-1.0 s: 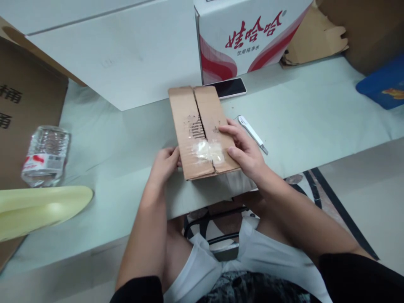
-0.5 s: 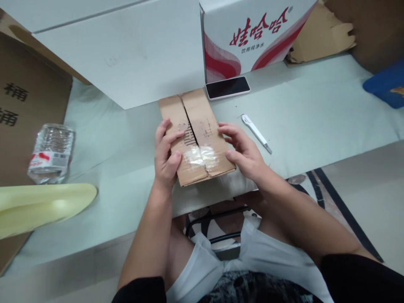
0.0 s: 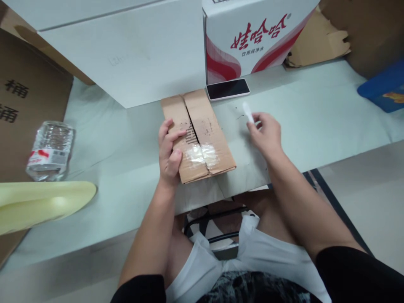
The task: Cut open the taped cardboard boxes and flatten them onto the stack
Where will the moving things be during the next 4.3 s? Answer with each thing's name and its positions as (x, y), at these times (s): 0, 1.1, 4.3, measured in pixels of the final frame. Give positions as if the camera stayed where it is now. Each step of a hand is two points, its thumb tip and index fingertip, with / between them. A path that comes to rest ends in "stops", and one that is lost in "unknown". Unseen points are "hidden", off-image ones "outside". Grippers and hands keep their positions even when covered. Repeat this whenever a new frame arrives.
small brown cardboard box: (198, 136) (202, 136) (176, 119)
white utility knife: (249, 116) (281, 180) (227, 130)
left hand: (181, 154)/(186, 136) (188, 156)/(191, 135) (150, 150)/(142, 128)
right hand: (250, 121)/(250, 119) (236, 174)/(247, 181) (227, 138)/(224, 129)

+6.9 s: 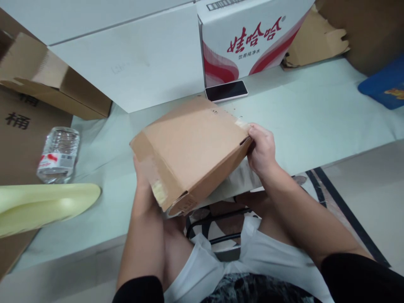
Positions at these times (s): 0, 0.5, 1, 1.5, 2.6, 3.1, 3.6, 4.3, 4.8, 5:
small brown cardboard box: (191, 154) (181, 144) (202, 168) (177, 124) hidden outside (319, 33) (314, 44) stops
small brown cardboard box: (60, 82) (60, 82) (60, 82) (60, 82) (60, 82) (60, 82) (60, 82) (60, 82) (36, 104) (26, 112)
right hand: (246, 127)/(244, 138) (237, 135)/(236, 145) (234, 139)/(233, 125) (256, 114)/(263, 125) unknown

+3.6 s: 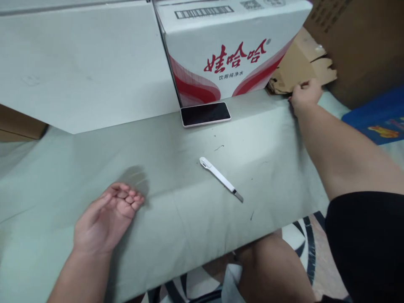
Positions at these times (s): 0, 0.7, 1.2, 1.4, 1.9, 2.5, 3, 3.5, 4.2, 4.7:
small brown cardboard box: (303, 63) (302, 74) stops
small brown cardboard box: (19, 125) (19, 125) outside outside (128, 237) (124, 227) (140, 208) (151, 191) (158, 196) (159, 187)
left hand: (112, 192)/(122, 191) outside/(8, 241) outside outside outside unknown
right hand: (296, 90)/(295, 86) (152, 143)/(145, 141) unknown

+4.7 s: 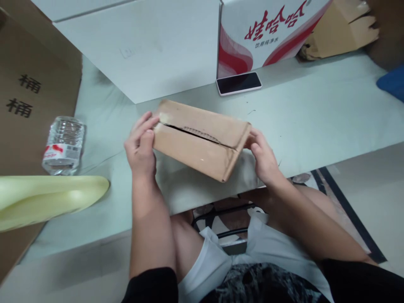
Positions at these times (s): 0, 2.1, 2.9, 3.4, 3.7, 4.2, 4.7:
small brown cardboard box: (201, 140) (221, 135) (208, 141) (208, 139) (208, 139) (218, 135) (221, 130)
white utility knife: hidden (310, 165) (257, 187) (259, 193) (267, 194) (270, 193) (338, 200)
left hand: (151, 129)/(156, 120) (197, 147)/(200, 128) (196, 147)/(200, 129) (196, 147)/(200, 129) (196, 147)/(200, 128) (195, 147)/(200, 128) (195, 146)/(197, 127)
right hand: (249, 148)/(238, 130) (260, 154)/(273, 150) (236, 176)/(236, 178) (235, 178)/(233, 180) (243, 185)/(241, 186) (243, 181)/(241, 184) (257, 163)/(253, 158)

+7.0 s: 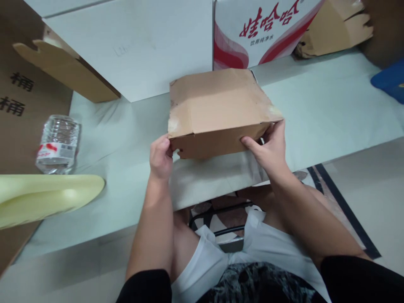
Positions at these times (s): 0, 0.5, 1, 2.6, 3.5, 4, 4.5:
small brown cardboard box: (221, 114) (222, 126) (203, 141) (224, 166) hidden hidden outside
left hand: (166, 136)/(176, 140) (178, 139)/(176, 132) (152, 125)/(156, 126) (177, 153)/(175, 140) (136, 126)/(149, 124) (154, 126)/(165, 128) (163, 128)/(170, 130)
right hand: (241, 138)/(260, 117) (276, 124)/(259, 117) (265, 124)/(258, 135) (250, 131)/(252, 139) unknown

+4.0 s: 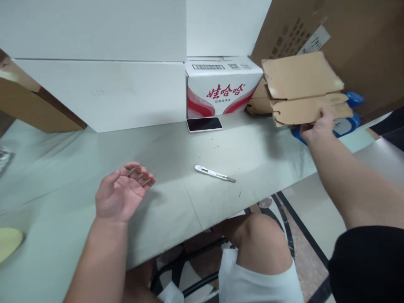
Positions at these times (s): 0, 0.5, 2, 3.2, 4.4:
small brown cardboard box: hidden (285, 88) (260, 104) stops
small brown cardboard box: (38, 103) (38, 103) (11, 97) (148, 177) (157, 165)
left hand: (121, 168)/(135, 168) (133, 168)/(141, 168) outside/(24, 191) unknown

